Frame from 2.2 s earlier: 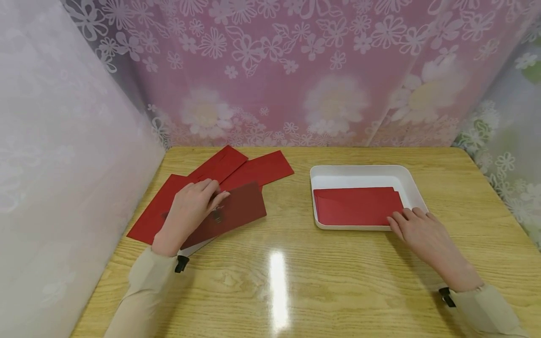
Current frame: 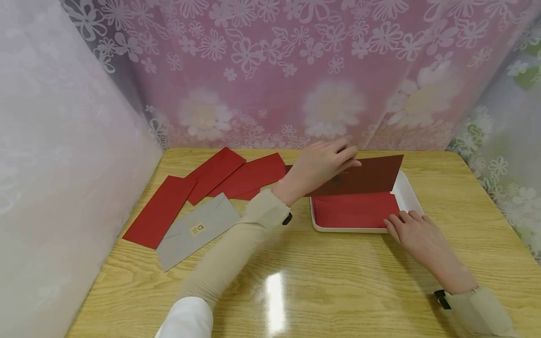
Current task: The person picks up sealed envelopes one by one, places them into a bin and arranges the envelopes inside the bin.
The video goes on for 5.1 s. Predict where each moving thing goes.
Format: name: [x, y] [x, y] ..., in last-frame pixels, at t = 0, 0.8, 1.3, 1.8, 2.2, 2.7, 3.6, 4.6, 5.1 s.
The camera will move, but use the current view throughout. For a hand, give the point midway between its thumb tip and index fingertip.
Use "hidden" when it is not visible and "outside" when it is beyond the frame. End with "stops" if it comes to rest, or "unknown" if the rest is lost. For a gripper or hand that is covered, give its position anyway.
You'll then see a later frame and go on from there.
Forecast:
dark red envelope with flower emblem: [342, 178] [368, 191] [359, 194] [359, 206] [357, 210] stops
left hand: [358, 162] [383, 174] [374, 178] [367, 188] [350, 192] [349, 173] [265, 165] [176, 197] [164, 216]

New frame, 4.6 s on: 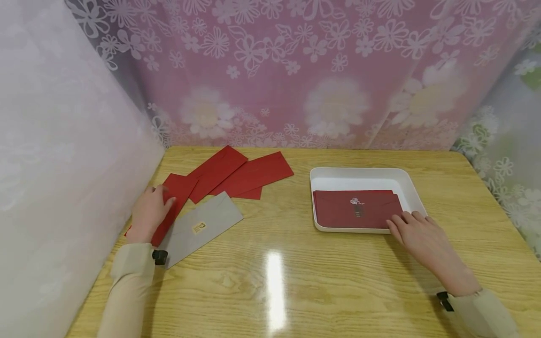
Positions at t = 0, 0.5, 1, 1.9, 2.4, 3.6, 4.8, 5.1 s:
plain red envelope: [166, 209] [164, 209] [166, 211] [171, 198] [181, 197] [225, 184] [307, 174] [335, 171]
left hand: [178, 195] [166, 214] [167, 217] [160, 188] [173, 185] [226, 171] [309, 158] [333, 151]

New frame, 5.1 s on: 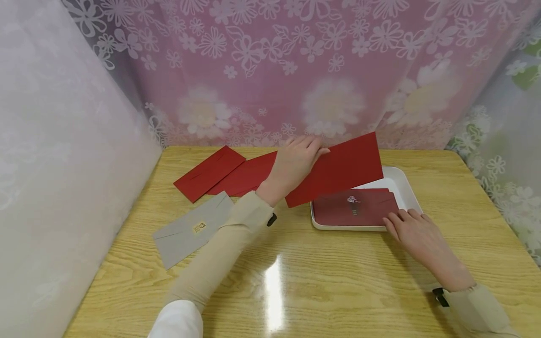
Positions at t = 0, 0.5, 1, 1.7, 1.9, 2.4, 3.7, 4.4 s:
plain red envelope: [332, 170] [354, 178] [358, 197] [355, 207] stops
left hand: [330, 150] [357, 159] [364, 176] [347, 195] [351, 185] [308, 172] [198, 211] [196, 226]

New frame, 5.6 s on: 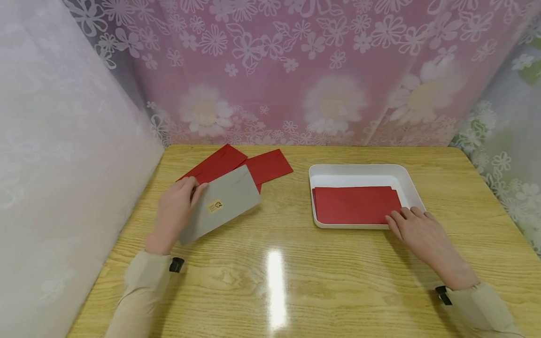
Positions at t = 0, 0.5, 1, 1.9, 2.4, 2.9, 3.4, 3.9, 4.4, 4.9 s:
gray envelope with gold seal: [215, 207] [241, 199] [263, 196] [323, 173] [356, 173] [361, 204] stops
left hand: [208, 192] [237, 181] [264, 176] [321, 152] [349, 153] [361, 181] [348, 187] [336, 173] [287, 159] [240, 159]

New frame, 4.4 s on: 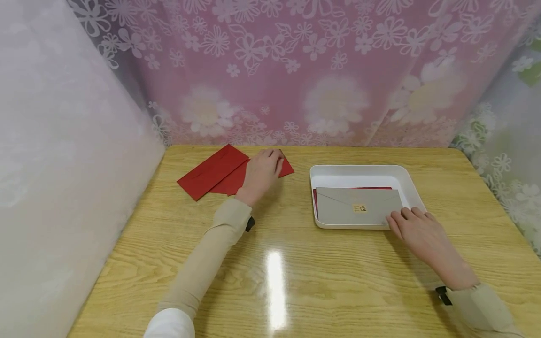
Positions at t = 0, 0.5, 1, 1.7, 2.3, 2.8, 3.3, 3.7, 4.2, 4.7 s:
red envelope with slit flap: [213, 172] [213, 172] [214, 171] [214, 175] [214, 166] [218, 164] [226, 159] [241, 154] [266, 150] [305, 147]
left hand: [288, 160] [241, 159] [214, 168] [210, 177] [210, 163] [209, 156] [218, 149] [234, 145] [257, 141] [293, 136]

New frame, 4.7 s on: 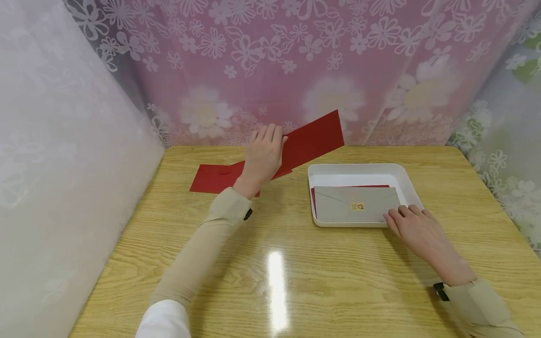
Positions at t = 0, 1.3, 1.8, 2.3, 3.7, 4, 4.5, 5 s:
red envelope with slit flap: [301, 146] [365, 173] [358, 198] [358, 203] stops
plain red envelope: [239, 177] [239, 177] [239, 177] [239, 177] [239, 177] [239, 177] [255, 169] [258, 170]
left hand: [290, 136] [355, 160] [357, 179] [350, 187] [263, 156] [252, 161] [250, 171] [252, 169]

